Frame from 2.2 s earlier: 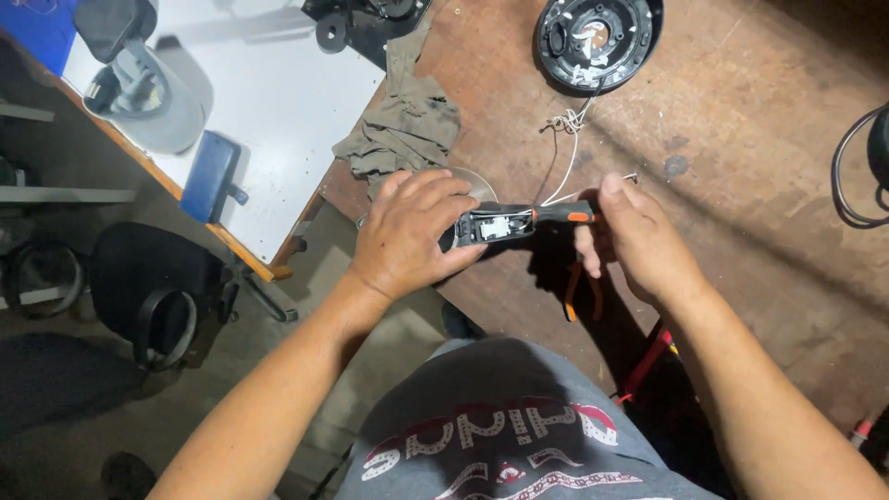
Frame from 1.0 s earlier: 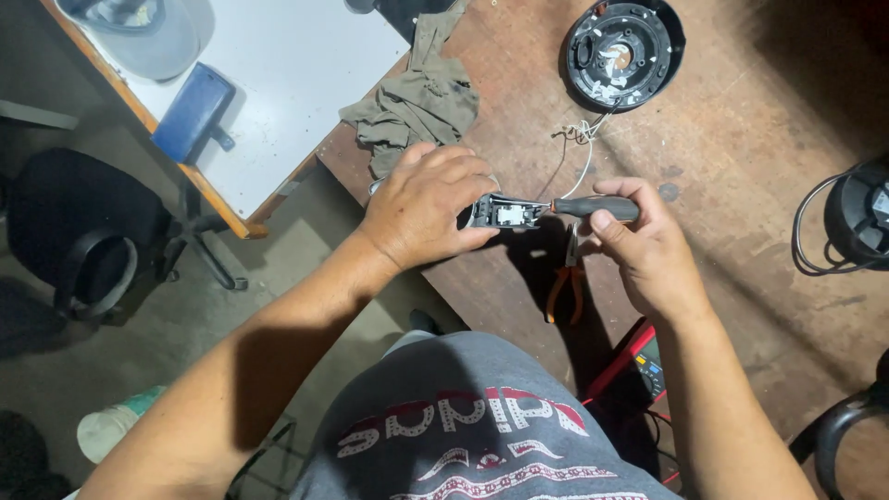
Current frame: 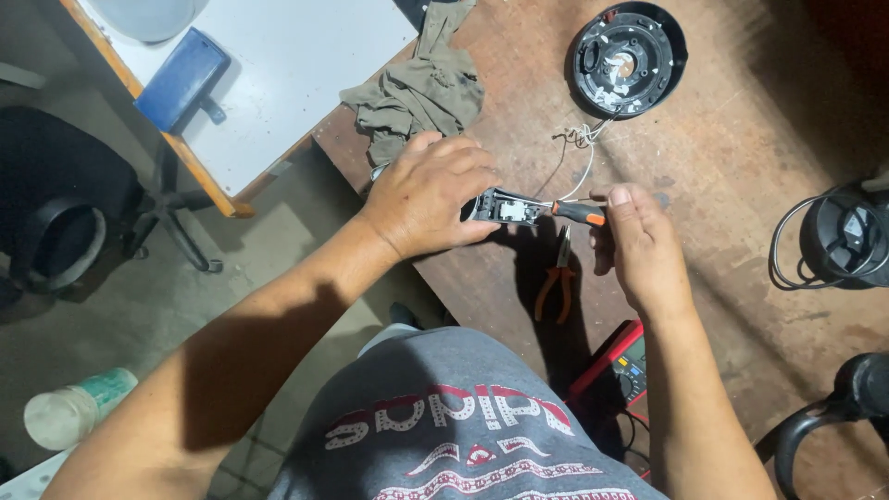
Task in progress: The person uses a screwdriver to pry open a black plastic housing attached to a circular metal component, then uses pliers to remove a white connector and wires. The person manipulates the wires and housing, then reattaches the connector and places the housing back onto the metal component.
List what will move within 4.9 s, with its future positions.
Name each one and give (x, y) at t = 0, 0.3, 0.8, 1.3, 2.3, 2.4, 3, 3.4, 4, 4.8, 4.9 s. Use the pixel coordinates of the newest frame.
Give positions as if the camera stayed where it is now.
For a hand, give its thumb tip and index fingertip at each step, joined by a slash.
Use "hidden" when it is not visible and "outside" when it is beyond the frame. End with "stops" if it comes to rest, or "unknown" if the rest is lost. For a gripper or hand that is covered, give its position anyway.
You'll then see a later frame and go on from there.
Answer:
black and orange screwdriver: (569, 210) (573, 205) (571, 209) (572, 208) (577, 206) (575, 210) (578, 205) (577, 208) (611, 224) (575, 249) (570, 247)
right hand: (621, 192)/(592, 193) (620, 204)/(613, 178) (627, 191)/(599, 186) (623, 190)/(599, 192) (606, 222)/(617, 184) (633, 194)/(611, 183) (605, 227)/(619, 191) (596, 231)/(611, 198) (636, 239)/(644, 216) (600, 261)/(612, 240) (594, 260)/(608, 240)

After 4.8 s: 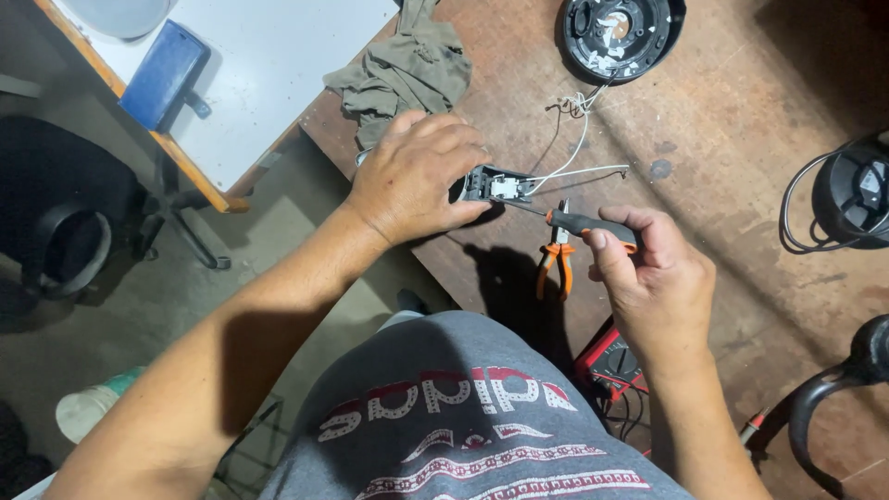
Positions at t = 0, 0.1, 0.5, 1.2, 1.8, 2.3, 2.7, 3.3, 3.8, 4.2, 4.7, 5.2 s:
black and orange screwdriver: (569, 222) (564, 221) (552, 221) (587, 224) (542, 239) (552, 225) (552, 225) (568, 218) (582, 212) (551, 218) stops
white connector with wires: (504, 186) (504, 186) (505, 187) (506, 185) (507, 188) (503, 190) (532, 156) (562, 121) (554, 106) stops
left hand: (485, 208)/(483, 163) (487, 207)/(483, 163) (487, 207)/(484, 164) (494, 206)/(486, 161) (484, 183)/(481, 163) (482, 182)/(480, 163) (483, 179)/(479, 162) (482, 177)/(479, 159) (481, 212)/(484, 157) (473, 213)/(483, 165) stops
right hand: (596, 234)/(608, 211) (590, 233)/(604, 211) (573, 230)/(594, 210) (634, 204)/(622, 217) (553, 218)/(563, 213) (541, 207)/(547, 202) (573, 188)/(576, 184) (583, 155)/(591, 157) (597, 229)/(592, 218) (568, 233)/(561, 212) stops

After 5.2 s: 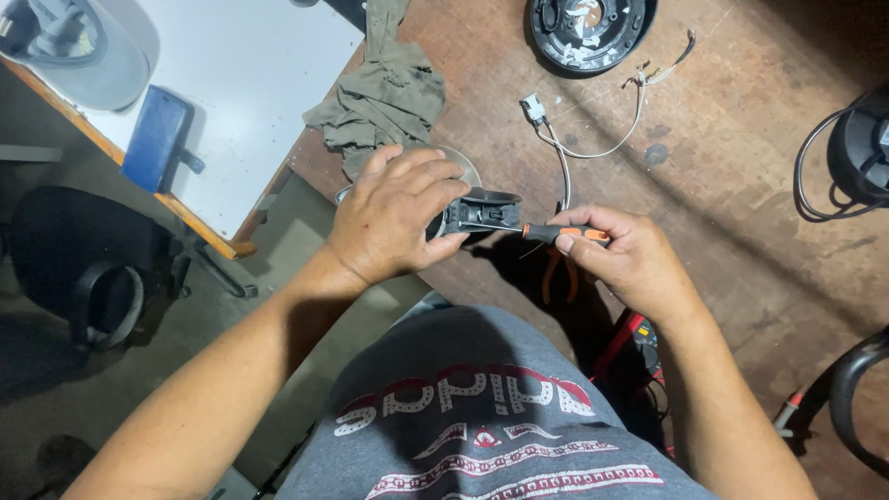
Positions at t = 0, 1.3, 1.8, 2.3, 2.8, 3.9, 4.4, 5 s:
right hand: (567, 241)/(556, 224) (572, 222)/(567, 214) (575, 217)/(569, 205) (571, 239)/(574, 209) (567, 234)/(581, 197) (584, 215)/(576, 197) (566, 240)/(575, 198) (588, 201)/(561, 223)

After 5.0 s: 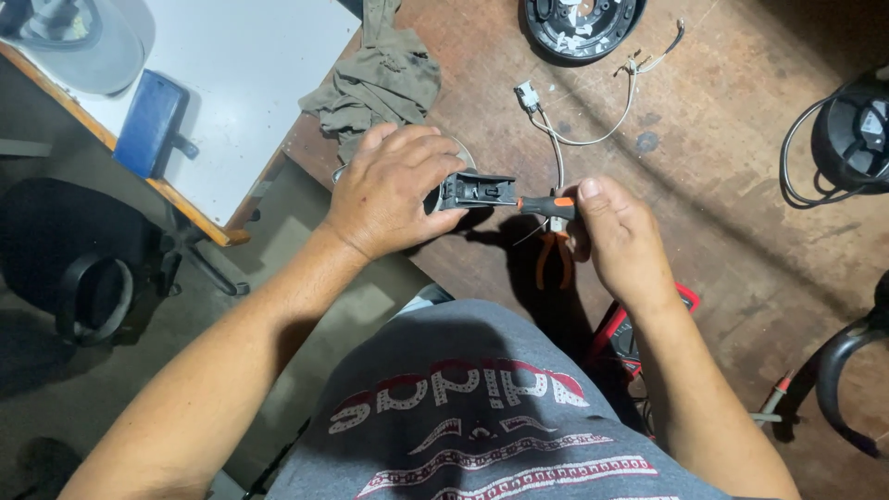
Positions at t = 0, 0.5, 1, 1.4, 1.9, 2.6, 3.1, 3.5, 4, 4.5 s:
stainless steel kettle with black handle: (435, 194) (433, 195) (432, 194) (429, 193) (433, 195) (434, 189) (451, 179) (427, 135) (458, 150) (435, 129)
black and orange screwdriver: (539, 204) (539, 205) (592, 190) (632, 177) (639, 184) stops
left hand: (464, 212)/(459, 168) (463, 213)/(460, 169) (464, 213)/(462, 169) (463, 214)/(464, 166) (457, 234)/(461, 140) (455, 247)/(414, 129) (437, 232)/(427, 150) (401, 78)/(392, 44) (433, 43)/(407, 76) (403, 64)/(403, 86)
right hand: (581, 180)/(555, 204) (564, 221)/(573, 184) (613, 203)/(618, 179) (628, 195)/(646, 168) (499, 212)/(505, 193) (504, 175)/(503, 157) (530, 188)/(545, 158) (511, 130)/(516, 123) (515, 170)/(510, 182) (513, 72)/(515, 92)

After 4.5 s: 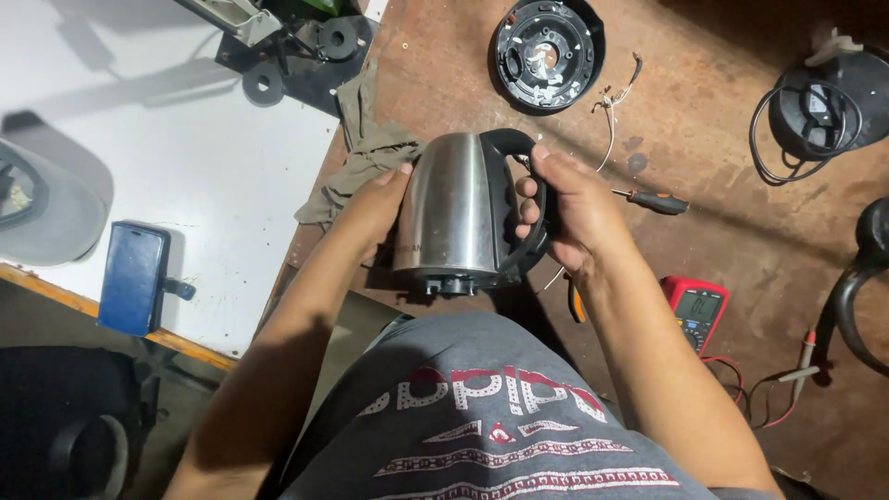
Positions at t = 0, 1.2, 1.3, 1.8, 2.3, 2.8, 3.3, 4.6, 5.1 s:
stainless steel kettle with black handle: (461, 211) (457, 228) (461, 227) (463, 226) (461, 228) (462, 229) (461, 228) (456, 226) (451, 234)
black and orange screwdriver: (646, 200) (637, 211) (647, 209) (572, 261) (565, 252) (545, 244) (536, 232) (535, 230) (536, 242)
left hand: (416, 161)/(406, 172) (493, 175)/(479, 162) (497, 169)/(485, 160) (502, 163)/(490, 154) (506, 161)/(493, 155) (505, 161)/(496, 151) (508, 158)/(497, 148) (494, 163)/(487, 158) (488, 168)/(483, 164)
right hand: (533, 148)/(534, 162) (651, 230)/(656, 212) (660, 232)/(670, 210) (589, 277)/(607, 256) (575, 273)/(584, 245) (550, 262)/(587, 243) (549, 225)/(541, 202) (546, 232)/(602, 188) (585, 251)/(576, 246)

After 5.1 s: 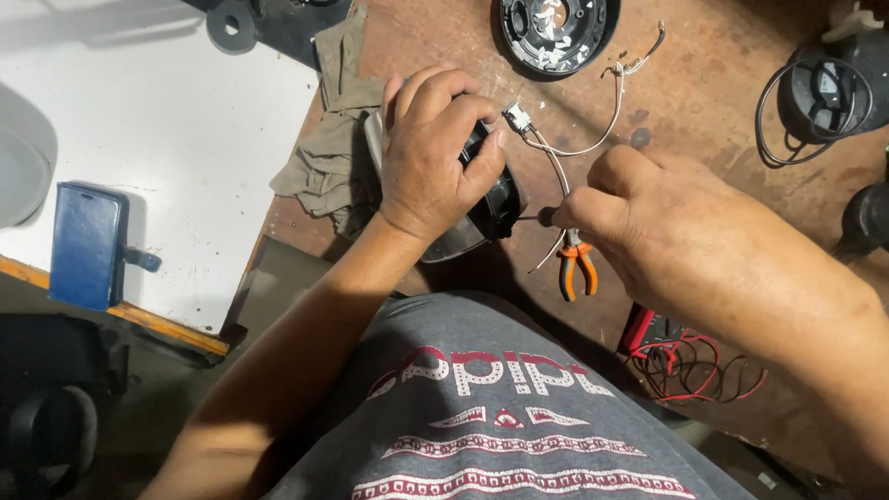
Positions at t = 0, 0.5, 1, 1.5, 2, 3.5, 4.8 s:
stainless steel kettle with black handle: (453, 204) (458, 199) (454, 199) (456, 197) (459, 199) (448, 202) (471, 204)
black and orange screwdriver: (549, 217) (539, 216) (573, 225) (587, 221) (601, 217) (536, 212) (585, 231)
left hand: (499, 131)/(492, 125) (497, 134)/(491, 125) (500, 134)/(493, 130) (506, 125)/(496, 120) (506, 126)/(497, 120) (514, 121)/(497, 126) (503, 117)/(495, 111)
right hand: (601, 229)/(593, 223) (629, 159)/(595, 166) (620, 207)/(560, 196) (597, 241)/(539, 269) (671, 203)/(582, 199) (548, 233)/(548, 179) (672, 211)/(575, 203)

